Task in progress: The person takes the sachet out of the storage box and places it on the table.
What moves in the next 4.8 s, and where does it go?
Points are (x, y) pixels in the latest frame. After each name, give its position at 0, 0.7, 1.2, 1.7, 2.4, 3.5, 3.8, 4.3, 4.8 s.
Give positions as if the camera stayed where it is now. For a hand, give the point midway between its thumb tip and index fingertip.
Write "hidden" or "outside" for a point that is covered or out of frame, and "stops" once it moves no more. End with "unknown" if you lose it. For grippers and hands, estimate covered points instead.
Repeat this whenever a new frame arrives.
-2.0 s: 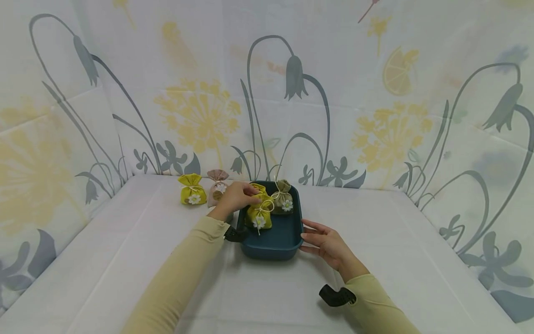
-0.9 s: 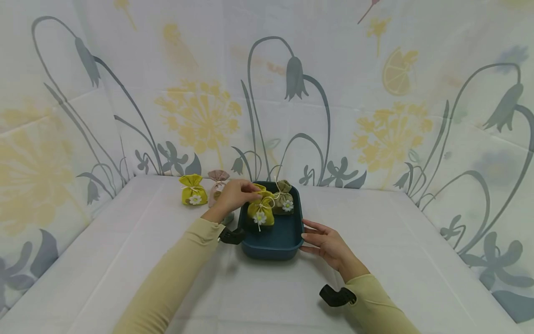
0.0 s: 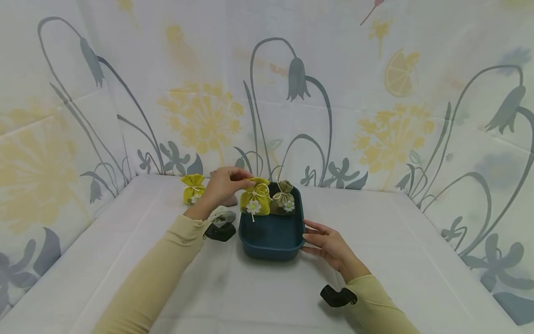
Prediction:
yellow drawstring sachet with white flower: (255, 199) (233, 200) (215, 195) (193, 194) (193, 206) stops
left hand: (256, 181) (235, 180) (212, 177) (191, 178) (191, 190) (202, 185) (210, 182) (226, 179) (246, 176)

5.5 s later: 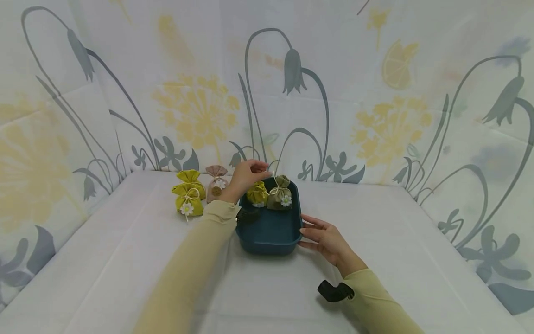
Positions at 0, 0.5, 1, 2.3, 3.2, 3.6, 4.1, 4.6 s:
khaki drawstring sachet with white flower: (279, 196) (279, 196) (281, 197) (282, 200) (264, 197) (249, 198) (220, 204) (195, 209)
left hand: (273, 170) (284, 172) (287, 179) (290, 182) (272, 173) (254, 173) (223, 178) (192, 185)

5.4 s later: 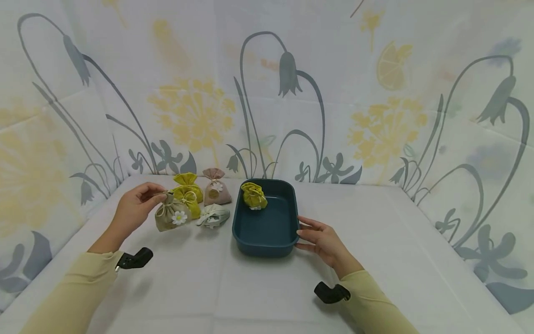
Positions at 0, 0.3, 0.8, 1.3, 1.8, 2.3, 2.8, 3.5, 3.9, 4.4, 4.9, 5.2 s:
left hand: (170, 194) (175, 200) (177, 203) (177, 197) (192, 188) (206, 181) (225, 176) (245, 169) (252, 173) (257, 185) stops

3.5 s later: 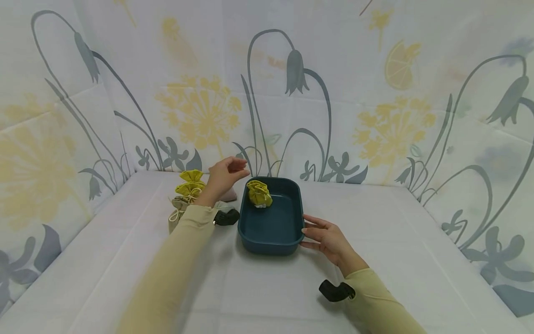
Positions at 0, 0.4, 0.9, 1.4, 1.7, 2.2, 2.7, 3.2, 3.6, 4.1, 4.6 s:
yellow drawstring sachet with white flower: (259, 194) (259, 194) (260, 195) (260, 196) (261, 197) (260, 196) (258, 194) (255, 195) (247, 196) (228, 203) (214, 217)
left hand: (250, 167) (258, 172) (263, 183) (262, 184) (262, 181) (262, 179) (261, 174) (258, 173) (248, 174) (228, 183) (214, 198)

